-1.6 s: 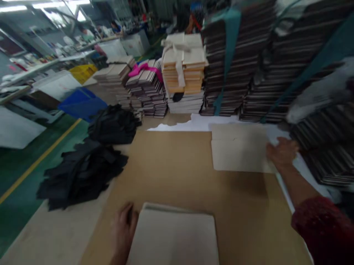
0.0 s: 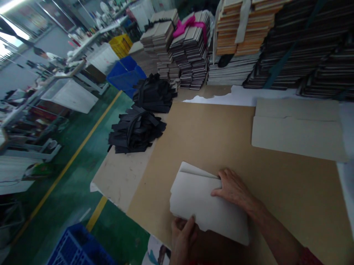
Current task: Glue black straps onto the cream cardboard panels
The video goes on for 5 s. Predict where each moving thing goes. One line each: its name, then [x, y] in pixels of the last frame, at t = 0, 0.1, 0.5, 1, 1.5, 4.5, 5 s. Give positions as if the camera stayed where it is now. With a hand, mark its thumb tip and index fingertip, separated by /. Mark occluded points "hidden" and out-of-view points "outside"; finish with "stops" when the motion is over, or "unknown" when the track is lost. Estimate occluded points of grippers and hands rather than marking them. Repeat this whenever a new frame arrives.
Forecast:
stack of cream cardboard panels: [209, 204] [208, 204] [206, 201] [208, 201] [208, 204] [225, 176] [225, 176]
right hand: [213, 192]/[218, 180] [214, 193]/[219, 181] [209, 216]/[209, 212] [234, 208]/[233, 212] [234, 214]/[244, 203] [269, 151]/[275, 141] [270, 150]/[276, 140]

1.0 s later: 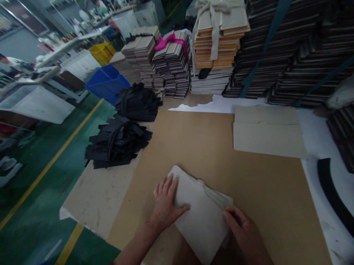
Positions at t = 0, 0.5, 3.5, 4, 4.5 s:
stack of cream cardboard panels: [198, 212] [199, 215] [214, 182] [214, 182] [199, 209]
left hand: [187, 206]/[179, 178] [181, 194]/[170, 175] unknown
right hand: [223, 216]/[223, 220] [224, 222]/[233, 208] [250, 154]/[254, 145] [250, 153]/[254, 143] [235, 196]/[233, 187]

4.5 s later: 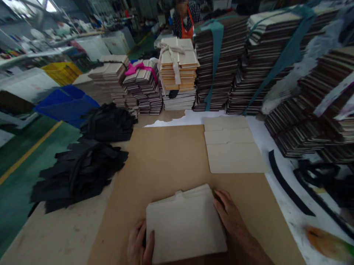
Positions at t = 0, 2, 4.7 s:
stack of cream cardboard panels: [185, 225] [185, 219] [181, 218]
cream cardboard panel: hidden [241, 178] [236, 172]
right hand: [216, 199]/[213, 191] [244, 183]/[242, 176] [279, 193]/[278, 186]

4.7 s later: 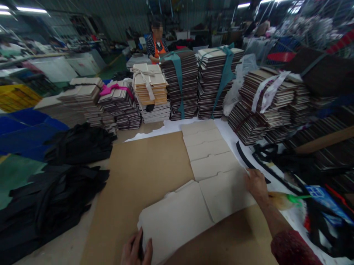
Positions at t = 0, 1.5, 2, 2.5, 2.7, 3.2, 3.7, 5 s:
stack of cream cardboard panels: [174, 222] [144, 245] [130, 241] [130, 241] [130, 241] [130, 241] outside [131, 243]
right hand: [246, 173]/[245, 169] [163, 233]/[164, 207] [223, 199]/[228, 189] [245, 184]/[253, 179] [245, 189]/[252, 183] [250, 181]/[249, 176] [201, 233]/[200, 232] [253, 214]/[246, 206]

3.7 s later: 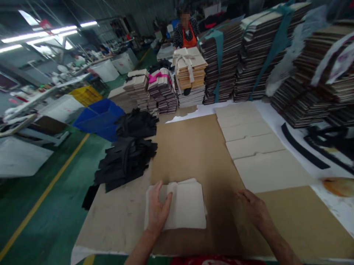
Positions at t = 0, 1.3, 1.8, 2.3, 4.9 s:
stack of cream cardboard panels: [177, 205] [177, 194] [177, 194] hidden [180, 194]
cream cardboard panel: hidden [273, 197] [279, 197] [281, 198] [279, 189]
right hand: [240, 193]/[237, 194] [301, 184]/[291, 180] [306, 185]/[305, 176] [285, 185]/[283, 178] unknown

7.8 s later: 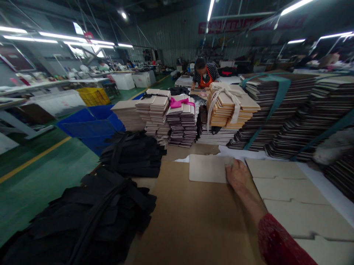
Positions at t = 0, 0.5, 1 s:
right hand: [228, 166]/[233, 161] [214, 181]/[215, 171] outside

